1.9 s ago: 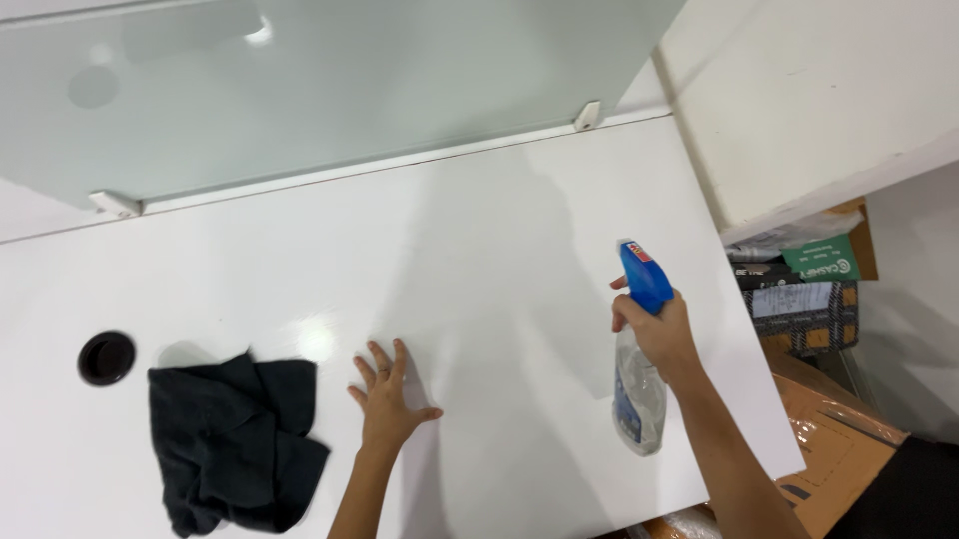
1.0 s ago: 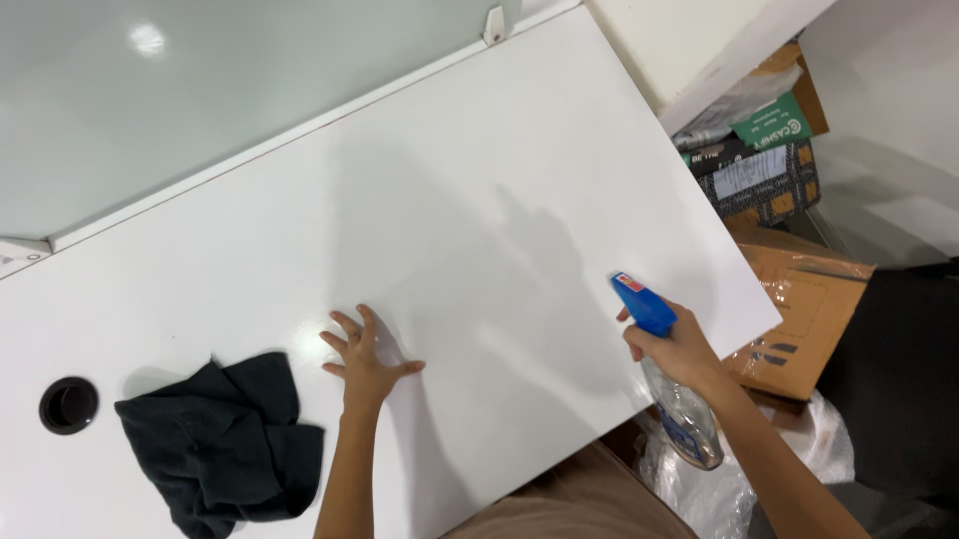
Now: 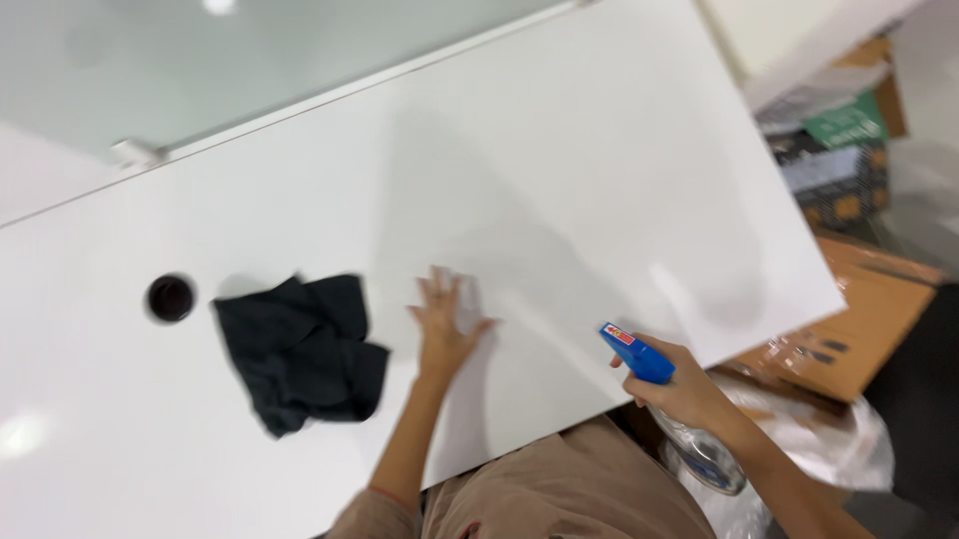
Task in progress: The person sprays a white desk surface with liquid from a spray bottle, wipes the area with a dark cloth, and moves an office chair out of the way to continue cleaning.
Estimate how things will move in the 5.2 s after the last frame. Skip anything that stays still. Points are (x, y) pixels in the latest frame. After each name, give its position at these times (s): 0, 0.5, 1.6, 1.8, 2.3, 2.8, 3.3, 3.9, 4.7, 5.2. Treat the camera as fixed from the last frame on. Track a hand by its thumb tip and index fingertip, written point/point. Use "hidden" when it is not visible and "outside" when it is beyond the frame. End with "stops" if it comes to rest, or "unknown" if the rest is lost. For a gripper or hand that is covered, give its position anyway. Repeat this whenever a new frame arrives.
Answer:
clear spray bottle with blue nozzle: (682, 419) (297, 409) (80, 498) stops
dark cleaning cloth: (300, 350) (300, 350) (295, 372) (319, 384) (576, 255) (586, 234) (542, 259) (515, 169) (532, 142) (609, 100)
left hand: (498, 327)/(458, 271) (400, 408)/(359, 376) (227, 431)/(165, 487) (292, 407)/(256, 421) (474, 331)/(475, 313) (407, 332)/(400, 315) (392, 255)/(373, 240) (387, 179)/(361, 164) (390, 176)/(351, 163) (385, 176)/(350, 163)
right hand: (626, 384)/(618, 368) (233, 463)/(209, 420) (320, 357)/(327, 329) (337, 358)/(328, 369) (643, 227)/(618, 183) (489, 261)/(492, 239) (452, 277)/(440, 261) (427, 137)/(416, 102) (434, 153)/(421, 121) (535, 115)/(517, 90)

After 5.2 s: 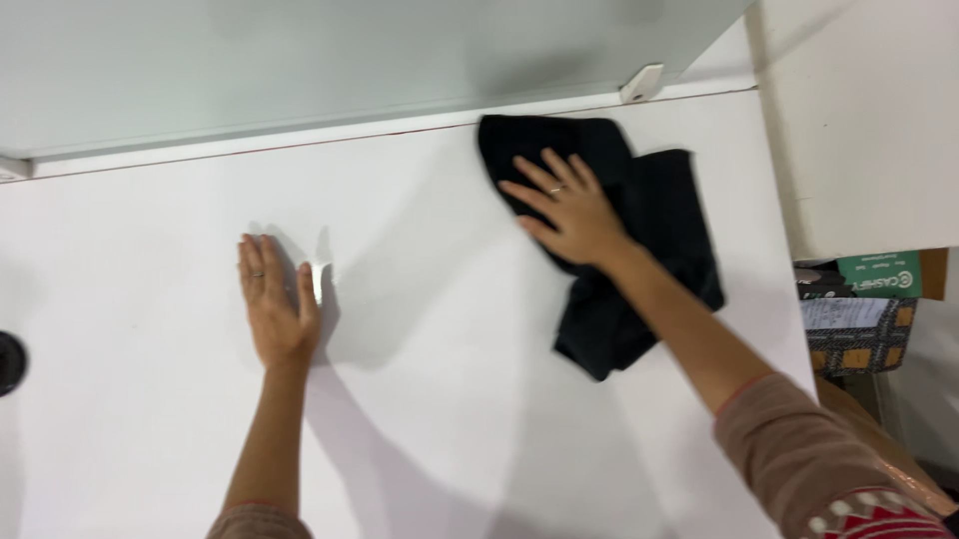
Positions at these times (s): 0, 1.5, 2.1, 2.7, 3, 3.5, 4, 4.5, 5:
dark cleaning cloth: (614, 240) (517, 344) (779, 346) (551, 449) (581, 458) (764, 512) (695, 535) (729, 462) (501, 515)
left hand: (305, 265)/(265, 235) (300, 262)/(260, 239) (299, 263)/(266, 240) (317, 275)/(271, 242) (434, 390)/(374, 341) (525, 471)/(501, 422) (520, 466)/(499, 420) (504, 460)/(482, 419) (474, 532)/(437, 497)
right hand: (520, 226)/(505, 190) (403, 392)/(384, 357) (719, 307)/(739, 273) (419, 445)/(417, 398) (493, 472)/(521, 406) (707, 502)/(750, 470) outside/(656, 515) (666, 438)/(704, 392) (489, 507)/(481, 458)

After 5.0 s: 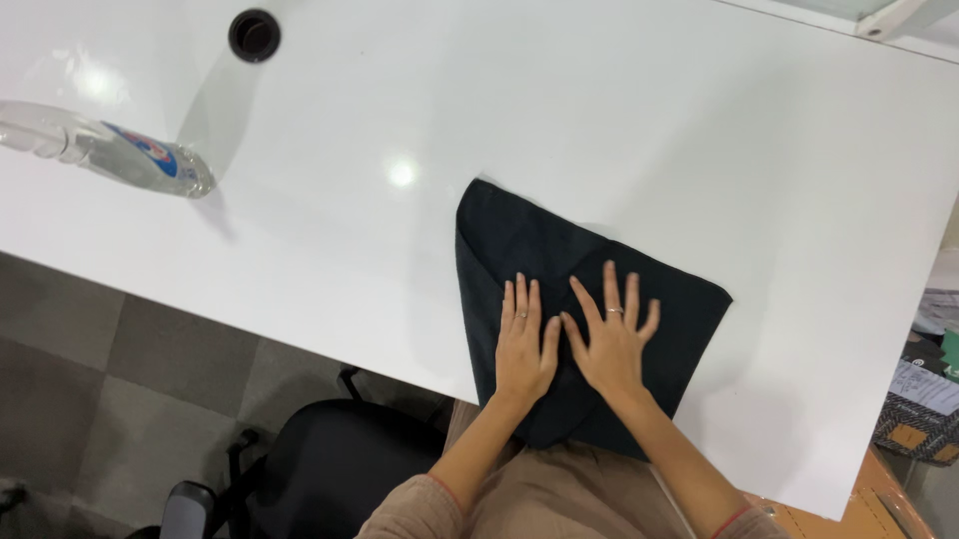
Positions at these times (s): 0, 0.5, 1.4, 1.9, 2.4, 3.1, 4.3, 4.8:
dark cleaning cloth: (577, 322) (493, 302) (392, 247) (484, 238) (700, 314) (693, 302) (644, 381) (777, 352)
left hand: (553, 319)/(533, 283) (363, 336)/(351, 276) (386, 181)/(371, 141) (469, 208)/(459, 167) (708, 282)/(721, 233) (739, 272)/(775, 236) (625, 388)/(631, 345) (795, 318)/(820, 274)
right hand: (567, 316)/(576, 277) (484, 271)/(495, 234) (385, 241)/(415, 179) (488, 213)/(523, 157) (729, 310)/(763, 274) (714, 306)/(768, 311) (654, 421)/(668, 379) (832, 351)/(857, 318)

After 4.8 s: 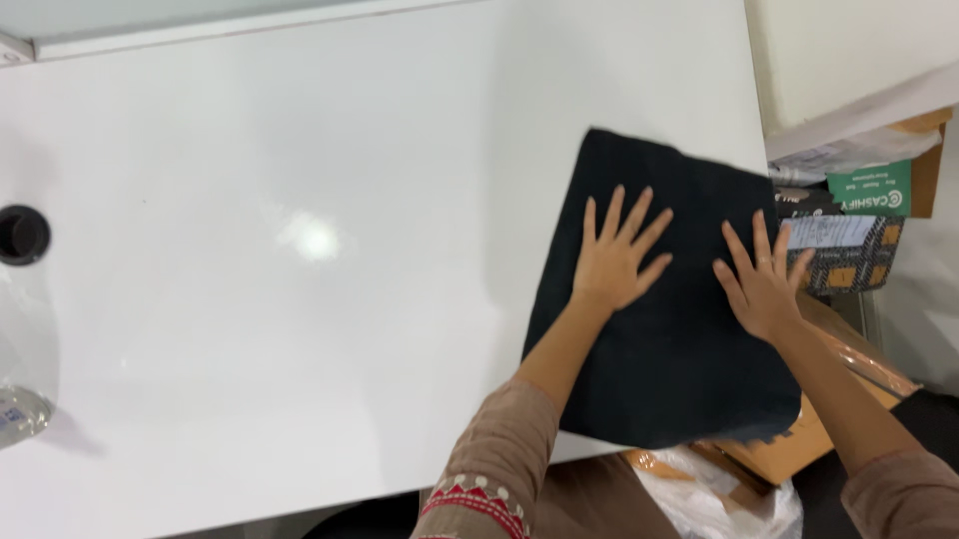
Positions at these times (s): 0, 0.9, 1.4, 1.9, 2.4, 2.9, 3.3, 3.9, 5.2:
clear spray bottle with blue nozzle: (21, 416) (21, 416) (21, 416) (21, 416) (21, 416) (21, 416) (21, 416) outside outside
dark cleaning cloth: (671, 292) (444, 172) (346, 274) (348, 300) (360, 302) (246, 397) outside outside outside
left hand: (667, 259)/(668, 211) (399, 108)/(373, 61) (258, 248)/(228, 217) (250, 356)/(209, 333) (306, 391)/(279, 370) (100, 516)/(71, 506) outside outside outside
right hand: (716, 267)/(724, 227) (455, 134)/(468, 84) (307, 299)/(317, 200) (327, 363)/(328, 256) (340, 363)/(328, 262) (265, 451)/(251, 386) outside outside outside

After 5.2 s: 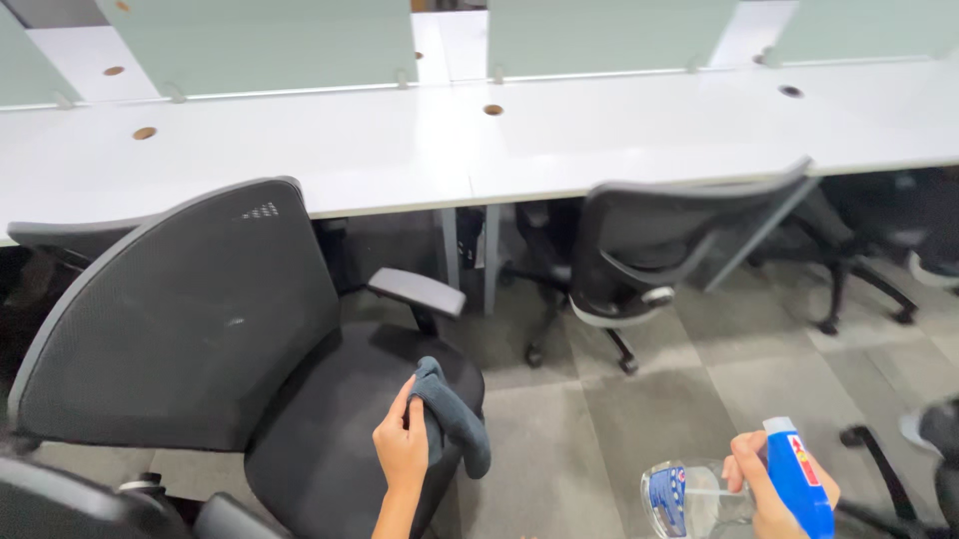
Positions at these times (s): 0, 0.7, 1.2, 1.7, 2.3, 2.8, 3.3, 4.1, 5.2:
clear spray bottle with blue nozzle: (727, 494) (588, 231) (563, 152) (557, 142) (435, 119) (428, 127) (421, 134) stops
dark cleaning cloth: (450, 419) (466, 277) (470, 201) (445, 164) (364, 146) stops
black mesh office chair: (270, 382) (270, 382) (270, 382) (270, 382) (270, 382) (270, 382) (270, 382) (336, 420) outside
left hand: (416, 394)/(412, 375) (437, 228)/(429, 222) (447, 142)/(441, 139) (410, 92)/(408, 99) (319, 122)/(316, 123) (245, 179)/(215, 178) (281, 174)/(236, 171) (249, 249)/(172, 293) (216, 379)/(158, 464)
right hand: (737, 443)/(739, 450) (574, 198)/(575, 196) (563, 108)/(564, 108) (548, 105)/(551, 109) (414, 86)/(419, 85) (404, 108)/(411, 87) (391, 148)/(389, 131) (333, 238)/(255, 240) outside

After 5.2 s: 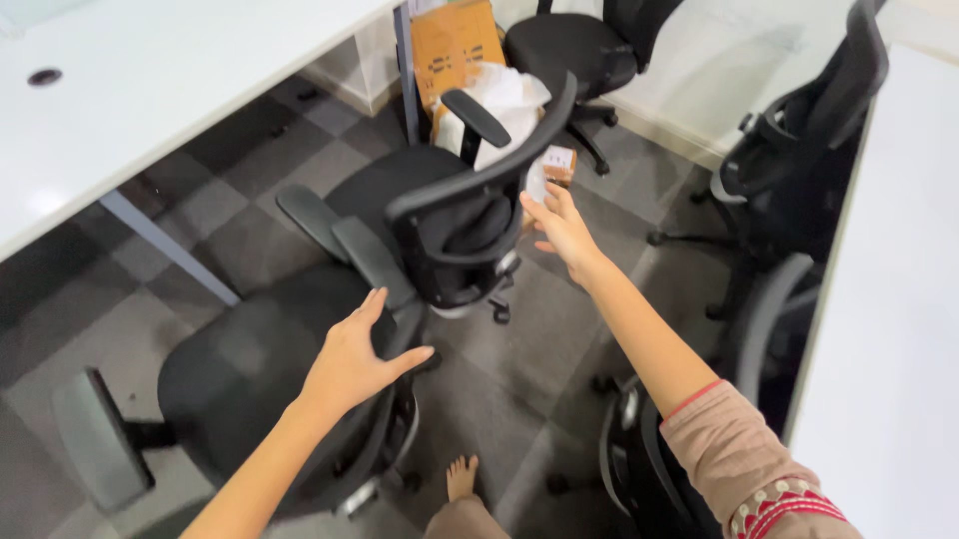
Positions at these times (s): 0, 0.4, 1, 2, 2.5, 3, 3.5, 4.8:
black mesh office chair: (277, 397) (283, 324) (283, 324) (263, 386) (200, 314) (324, 199) hidden hidden
black mesh office chair: (435, 217) (434, 180) (439, 164) (455, 165) stops
black mesh office chair: (734, 382) (734, 382) (734, 382) (734, 382) (734, 382) (734, 382) (684, 423) (628, 386)
left hand: (426, 351)/(378, 284) (454, 217)/(436, 169) (447, 163)/(431, 154) (235, 425)/(223, 434) (141, 334)/(132, 353) (368, 238)/(334, 207) (781, 379)/(731, 306) (627, 323)/(625, 258)
right hand: (525, 200)/(548, 188) (484, 172)/(513, 153) (483, 124)/(507, 106) (357, 302)/(363, 295) (283, 223)/(298, 210) (625, 331)/(636, 315) (712, 504)/(761, 497) (587, 467)/(627, 414)

